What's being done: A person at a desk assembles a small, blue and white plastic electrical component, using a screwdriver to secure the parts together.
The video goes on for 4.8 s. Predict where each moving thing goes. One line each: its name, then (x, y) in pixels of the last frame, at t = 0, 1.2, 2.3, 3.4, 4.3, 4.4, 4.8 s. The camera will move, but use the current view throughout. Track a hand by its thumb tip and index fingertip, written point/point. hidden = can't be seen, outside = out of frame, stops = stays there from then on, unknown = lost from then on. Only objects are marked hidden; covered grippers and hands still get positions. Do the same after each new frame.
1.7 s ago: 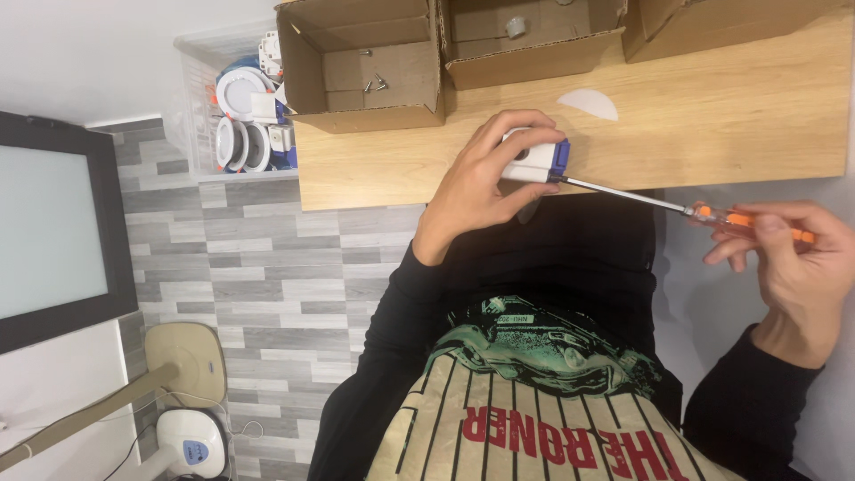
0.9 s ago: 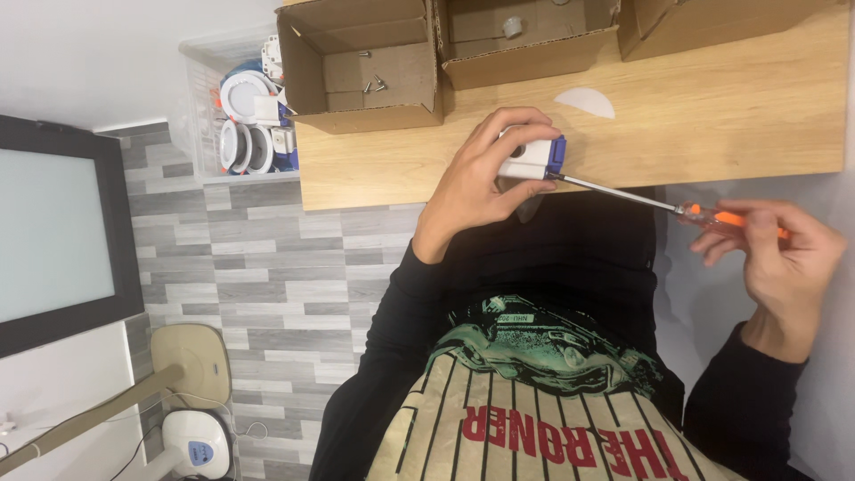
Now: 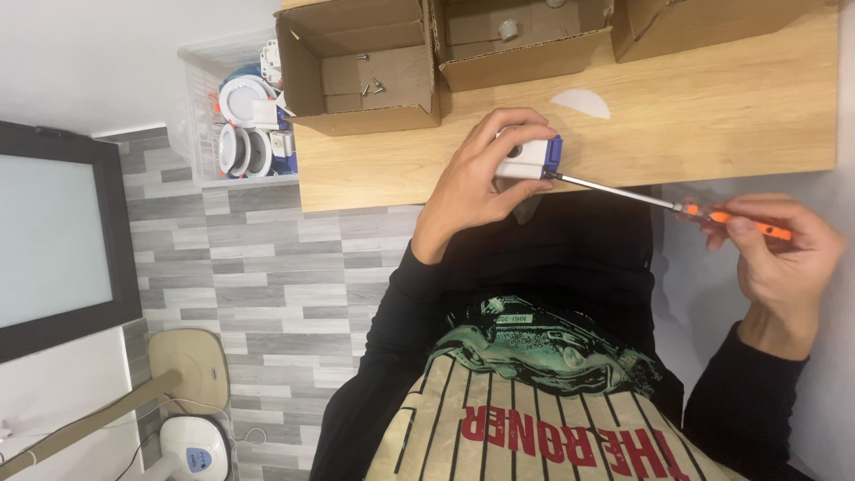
right hand: (730, 215)/(732, 209) (739, 208)/(728, 207) (720, 230)/(740, 221) (750, 210)/(739, 207) (725, 227)/(743, 217) (721, 231)/(745, 217) (724, 219)/(729, 206)

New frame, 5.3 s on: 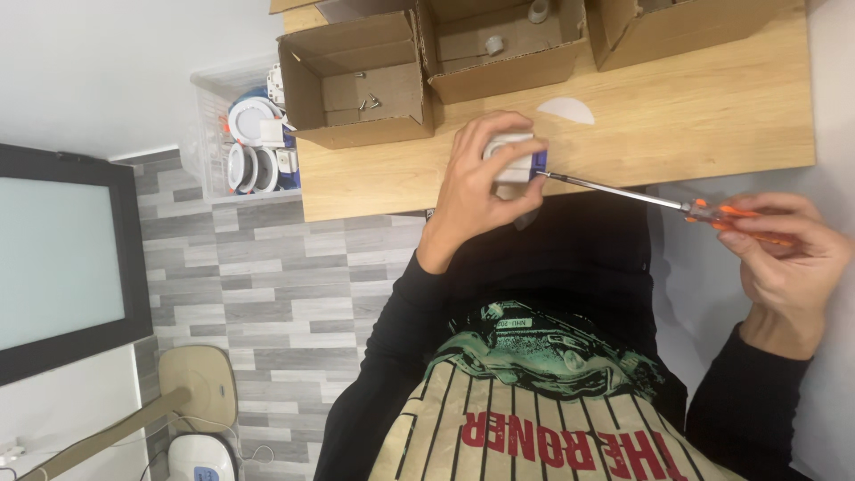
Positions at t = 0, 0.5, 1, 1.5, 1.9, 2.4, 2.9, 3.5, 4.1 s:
orange-handled screwdriver: (685, 207) (703, 207) (707, 188) (705, 204) (675, 206) (665, 204) (662, 208) stops
small metal screw: (541, 172) (428, 101) hidden hidden hidden hidden hidden hidden hidden
left hand: (543, 176)/(542, 149) (426, 110)/(422, 108) (502, 148)/(482, 123) (549, 177)/(530, 137) (541, 195)/(529, 163) (543, 193)/(538, 157) stops
right hand: (718, 232)/(741, 223) (749, 238)/(767, 222) (773, 224)/(784, 205) (793, 222)/(788, 210) (759, 218)/(758, 209) (747, 214)/(746, 203) (728, 215)/(717, 204) (704, 235)/(729, 218) (711, 228)/(714, 214)

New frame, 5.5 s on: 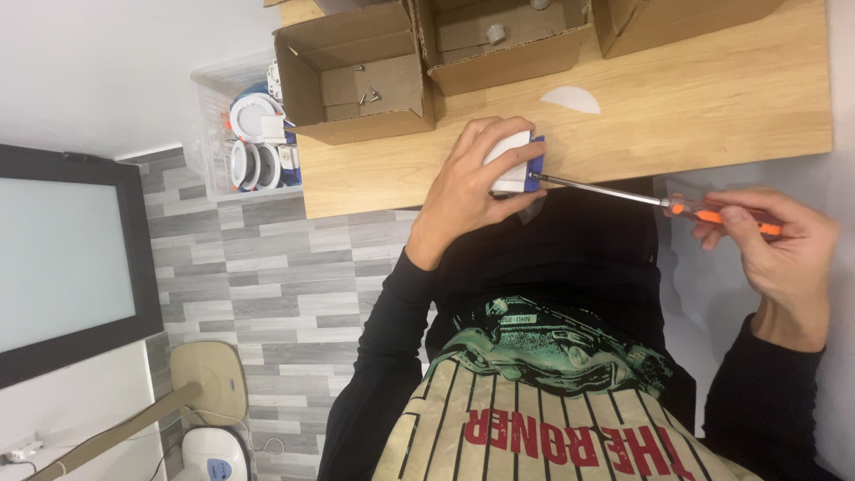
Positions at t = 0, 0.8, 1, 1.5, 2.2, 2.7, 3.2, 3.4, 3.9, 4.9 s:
orange-handled screwdriver: (664, 202) (670, 198) (674, 197) (671, 202) (673, 199) (672, 199) (678, 197) (685, 198) (715, 188) (707, 197)
small metal screw: (536, 175) (537, 175) (537, 174) (535, 176) (533, 175) (532, 176) (533, 174) (540, 172) (467, 122) (399, 99)
left hand: (547, 190)/(542, 149) (545, 191)/(545, 149) (530, 181)/(544, 149) (528, 177)/(543, 150) (533, 176)/(540, 151) (527, 180)/(540, 151) (529, 176)/(540, 152) (540, 172)/(542, 152) (466, 132)/(464, 126) (559, 176)/(539, 122)
right hand: (724, 209)/(715, 196) (727, 201)/(731, 195) (721, 219)/(744, 207) (724, 208)/(736, 200) (726, 211)/(740, 195) (739, 190)/(739, 181) (728, 221)/(748, 212) (736, 224)/(758, 218) (793, 214)/(788, 209) (808, 202)/(806, 197)

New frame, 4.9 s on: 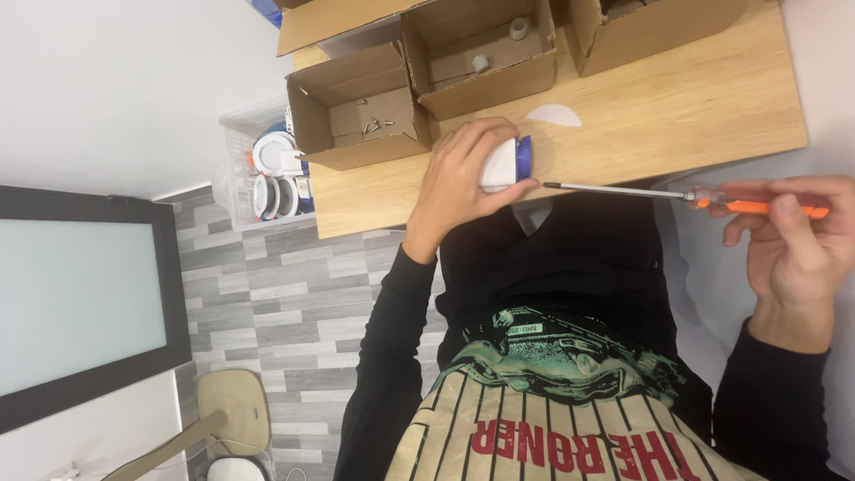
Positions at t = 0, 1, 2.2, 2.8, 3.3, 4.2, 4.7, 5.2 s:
orange-handled screwdriver: (688, 196) (664, 191) (654, 198) stops
left hand: (538, 184)/(515, 136) (535, 189)/(525, 169) (533, 185)/(533, 166) (533, 184)/(533, 166) (533, 183)/(533, 166) (530, 183)/(538, 165) stops
right hand: (783, 195)/(782, 190) (749, 188)/(751, 182) (725, 185)/(706, 191) (726, 190)/(702, 177) (712, 201)/(722, 189) (701, 211)/(728, 192) (702, 208)/(725, 194) (714, 183)/(705, 185)

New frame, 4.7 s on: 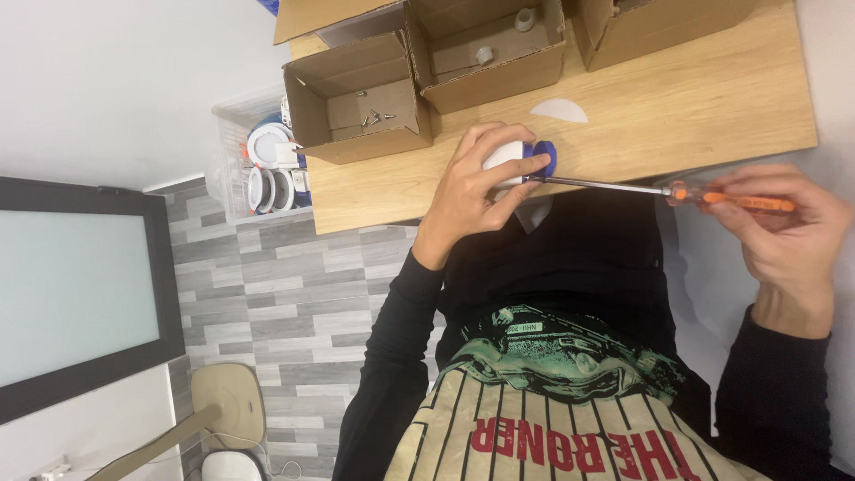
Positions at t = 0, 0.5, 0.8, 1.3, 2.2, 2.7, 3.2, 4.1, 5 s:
orange-handled screwdriver: (665, 191) (664, 193) (666, 191) (662, 196) (668, 189) (666, 189) (673, 190) (700, 184) (694, 180)
small metal screw: hidden (529, 177) (529, 177) (528, 179) (527, 177) (528, 175) (530, 173) (385, 96) (344, 97)
left hand: (537, 177)/(547, 161) (530, 177)/(547, 161) (525, 177)/(546, 162) (522, 179)/(546, 162) (524, 176)/(544, 163) (525, 175)/(545, 163) (530, 170)/(543, 161) (388, 101)/(383, 103) (543, 184)/(519, 140)
right hand: (708, 206)/(732, 192) (721, 180)/(712, 182) (707, 204)/(728, 186) (726, 174)/(713, 189) (719, 200)/(739, 185) (733, 179)/(728, 176) (719, 212)/(745, 198) (770, 203)/(782, 191) (801, 187)/(786, 178)

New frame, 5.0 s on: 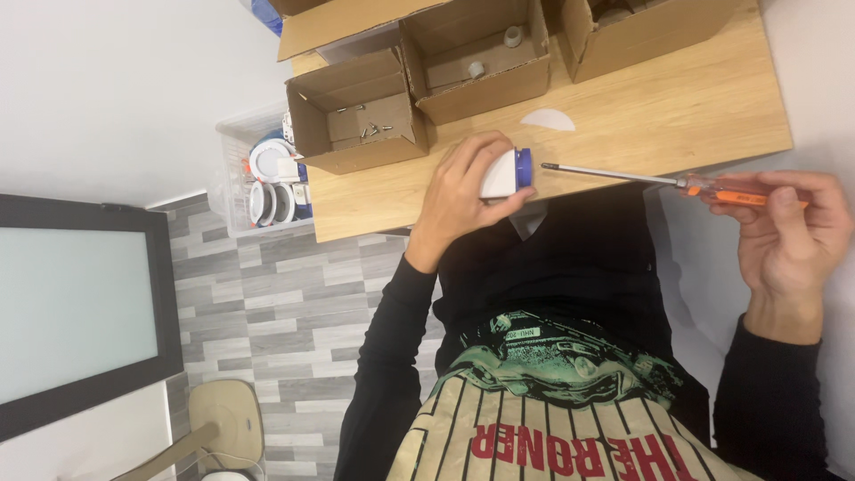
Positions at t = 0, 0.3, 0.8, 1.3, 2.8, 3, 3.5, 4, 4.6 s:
orange-handled screwdriver: (680, 183) (669, 188) (658, 190) (651, 189) stops
left hand: (534, 189)/(509, 147) (534, 192)/(513, 165) (530, 191)/(524, 168) (530, 189)/(529, 170) (531, 186)/(529, 170) (530, 186)/(529, 172) (530, 187)/(528, 173) (518, 187)/(527, 175) (515, 187)/(525, 176)
right hand: (782, 187)/(768, 180) (770, 188)/(756, 181) (752, 190)/(742, 182) (739, 177)/(716, 183) (691, 215)/(714, 182) (697, 184)/(691, 180) (688, 212)/(710, 182) (704, 189)/(710, 182) (701, 182)/(706, 172)

